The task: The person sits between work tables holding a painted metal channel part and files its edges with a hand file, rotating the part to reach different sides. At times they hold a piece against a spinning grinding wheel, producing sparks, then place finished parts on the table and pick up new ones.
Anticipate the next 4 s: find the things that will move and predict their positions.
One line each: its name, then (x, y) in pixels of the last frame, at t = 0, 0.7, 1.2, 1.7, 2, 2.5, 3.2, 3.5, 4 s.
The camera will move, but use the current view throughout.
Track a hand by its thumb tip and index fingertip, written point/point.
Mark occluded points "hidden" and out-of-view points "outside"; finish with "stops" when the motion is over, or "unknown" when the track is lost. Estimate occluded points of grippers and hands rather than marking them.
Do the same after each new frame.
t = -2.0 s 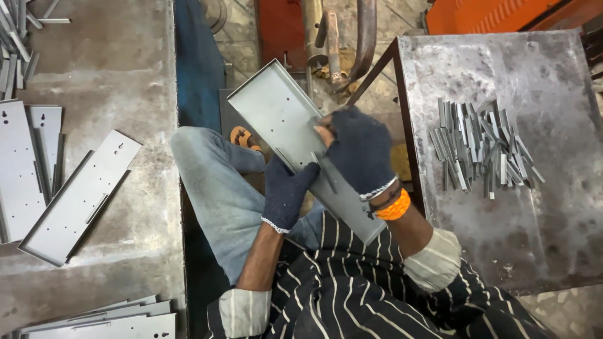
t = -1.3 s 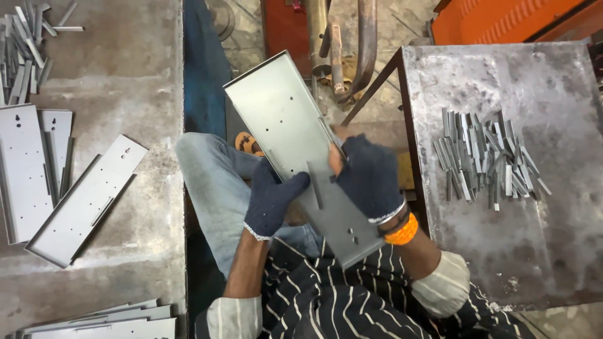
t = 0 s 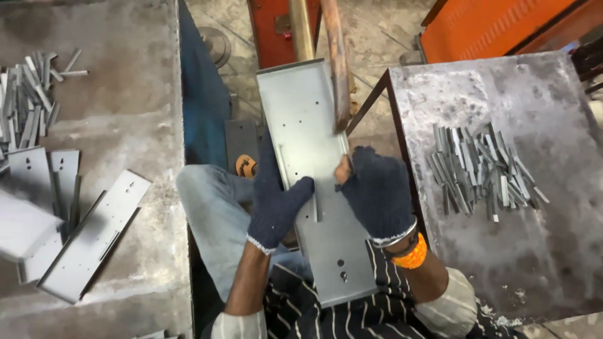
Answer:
grey metal channel plate: (316, 182) (303, 137) (310, 164) (230, 200) (176, 236) (139, 323) outside stops
grey metal channel plate: (21, 224) (21, 224) (21, 224) (21, 224) (21, 224) (21, 224) (88, 244) (107, 233) (166, 206)
small flat metal bar: (345, 151) (342, 135) (346, 156) (277, 205) (238, 232) (179, 273) (182, 259) (193, 239) (197, 195)
thin metal strip: (314, 200) (299, 142) (305, 168) (239, 199) (208, 221) hidden hidden hidden hidden
left hand: (307, 180)/(276, 128) (293, 129)/(263, 71) (298, 152)/(275, 108) (229, 194)/(196, 170) (207, 228)/(164, 217) (133, 323)/(112, 329) (127, 233)/(148, 228) (146, 211)/(150, 207) (171, 186)/(170, 182)
right hand: (341, 163)/(355, 171) (340, 154)/(354, 148) (350, 177)/(354, 171) (281, 201)/(294, 200) (217, 241)/(224, 235) (190, 281)/(201, 267) (190, 269)/(201, 261) (201, 247)/(211, 241) (207, 207)/(217, 196)

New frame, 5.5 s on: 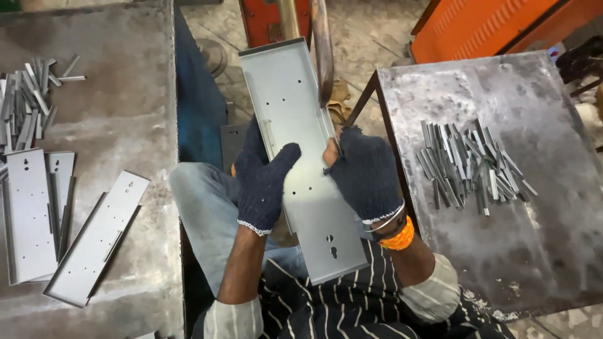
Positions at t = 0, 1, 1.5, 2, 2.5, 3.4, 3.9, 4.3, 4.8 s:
grey metal channel plate: (303, 162) (300, 121) (300, 122) (299, 135) (200, 260) (96, 315) stops
grey metal channel plate: (97, 238) (97, 238) (97, 238) (97, 238) (97, 238) (105, 231) (117, 222) (197, 202) (327, 188)
small flat metal bar: (331, 130) (332, 116) hidden hidden hidden (184, 238) (206, 222) (258, 182) hidden
left hand: (296, 148)/(276, 117) (289, 105)/(275, 67) (291, 104)/(283, 68) (283, 131)/(268, 102) (161, 281)/(130, 281) (116, 237)/(133, 233) (108, 232)/(112, 228) (186, 189)/(188, 179) (307, 167)/(309, 160)
right hand: (326, 145)/(340, 148) (331, 135)/(344, 131) (333, 139)/(334, 130) (316, 130)/(339, 145) (201, 276)/(202, 264) (198, 242)/(201, 238) (218, 224)/(215, 217) (267, 191)/(260, 173) (422, 171)/(436, 176)

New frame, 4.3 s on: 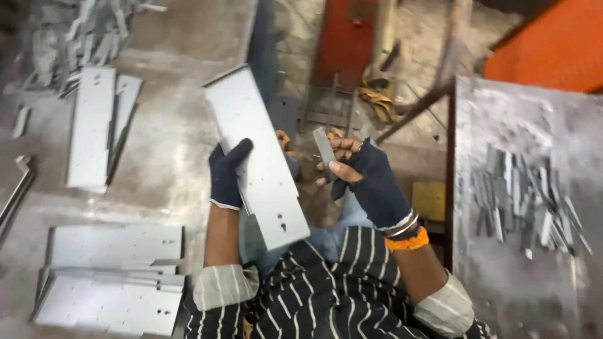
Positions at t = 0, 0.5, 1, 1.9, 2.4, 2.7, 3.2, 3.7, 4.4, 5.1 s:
grey metal channel plate: (256, 158) (389, 178) (402, 164) (380, 151) (375, 149) (381, 145) (416, 131) (430, 134) (435, 94) (426, 121)
small flat metal bar: (325, 153) hidden hidden (385, 152) (397, 145) (395, 139) (424, 117) (434, 121) (428, 128) (422, 135)
left hand: (247, 144)/(248, 135) (363, 154)/(365, 149) (378, 160)/(380, 158) (368, 163)/(367, 157) (361, 160)/(356, 153) (362, 156)/(353, 145) (386, 133)/(377, 117) (393, 135)/(385, 121) (395, 86)/(394, 68) (385, 115)/(381, 100)
right hand: (333, 163)/(328, 145) (471, 191)/(485, 199) (435, 172)/(439, 177) (390, 156)/(393, 155) (399, 152)/(420, 140) (392, 155)/(401, 165) (420, 134)/(429, 148) (425, 137)/(437, 147) (430, 133)/(439, 130) (419, 162)/(424, 159)

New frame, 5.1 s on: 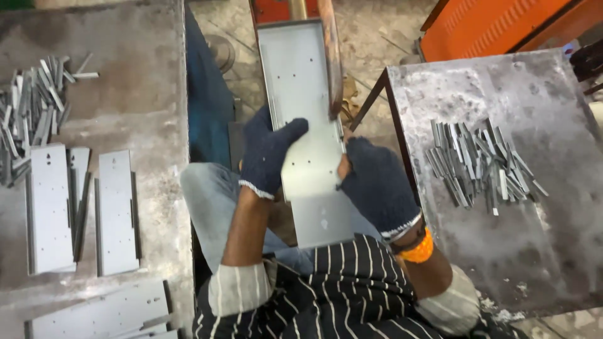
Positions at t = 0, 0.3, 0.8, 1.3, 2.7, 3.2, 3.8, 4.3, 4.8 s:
grey metal channel plate: (306, 135) (281, 167) (104, 310) outside hidden hidden hidden hidden hidden
grey metal channel plate: (117, 213) (117, 213) (117, 213) (101, 218) (329, 191) (373, 181) (373, 167) (335, 173) (311, 165)
small flat metal bar: (340, 137) (290, 179) (217, 242) (209, 219) (374, 163) (374, 165) (373, 168) (356, 158) (336, 146)
left hand: (303, 125)/(298, 110) (283, 150)/(276, 131) (113, 296)/(106, 293) (143, 215)/(135, 216) (313, 174)/(316, 169) (358, 168)/(358, 163) (362, 165)/(361, 158) (316, 174)/(314, 170) (306, 171)/(300, 162)
right hand: (345, 163)/(349, 158) (309, 154)/(332, 160) (226, 249)/(233, 242) (215, 225)/(218, 217) (377, 169)/(375, 164) (426, 156)/(440, 157) (374, 173)/(382, 164) (333, 182)/(335, 175) (336, 160)/(337, 140)

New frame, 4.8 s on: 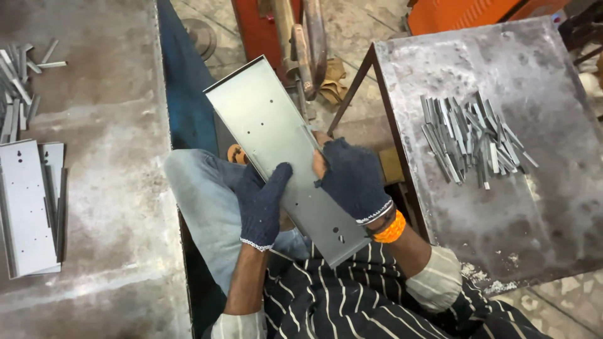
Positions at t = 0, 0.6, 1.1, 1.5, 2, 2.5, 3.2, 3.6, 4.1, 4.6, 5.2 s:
grey metal channel plate: (287, 162) (307, 142) (308, 142) (307, 142) (286, 100) (293, 111) (199, 248) (148, 333) outside outside outside
grey metal channel plate: hidden hidden hidden hidden hidden hidden hidden hidden (41, 253) (112, 204) (90, 242)
small flat metal bar: (313, 141) (334, 114) (331, 109) hidden hidden hidden hidden (187, 292) (163, 290) (178, 240) (190, 224)
left hand: (284, 168)/(279, 160) (305, 146)/(295, 127) (301, 135)/(291, 116) (301, 135)/(292, 118) (280, 89)/(275, 71) (289, 100)/(284, 86) (199, 232)/(192, 223) (146, 326)/(144, 322) outside (127, 205)/(147, 197) (119, 219)/(136, 224)
right hand: (314, 157)/(314, 135) (332, 124)/(342, 128) (326, 125)/(341, 130) (327, 124)/(340, 131) (327, 121)/(334, 115) (332, 143)/(341, 142) (226, 225)/(228, 213) (202, 298)/(211, 284) (183, 286)/(193, 287) (192, 245)/(194, 240) (203, 231)/(206, 228)

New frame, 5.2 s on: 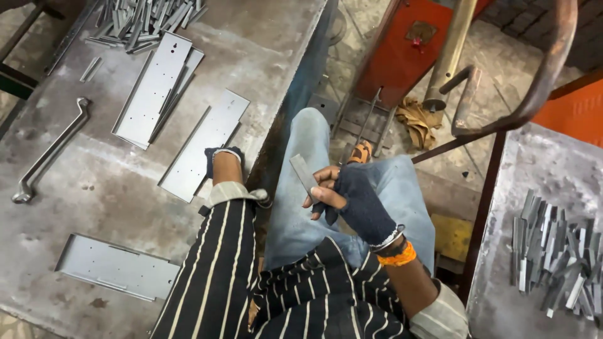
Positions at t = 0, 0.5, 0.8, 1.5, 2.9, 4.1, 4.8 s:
grey metal channel plate: (204, 145) (210, 135) (223, 100) (439, 197) (515, 211) (507, 214) (489, 169)
small flat metal bar: (305, 176) (308, 175) (311, 174) hidden hidden (485, 201) (485, 168)
left hand: (212, 137)/(220, 148) (198, 134)/(202, 142) (196, 113)/(194, 106) (402, 168)/(404, 166) (452, 192)/(449, 188) (442, 201)/(435, 193) (446, 165)/(440, 155)
right hand: (316, 189)/(312, 187) (319, 188)/(315, 187) (323, 187)/(319, 184) (486, 230)/(494, 241) (535, 209)/(537, 221) (485, 206)/(490, 191) (476, 181)/(483, 189)

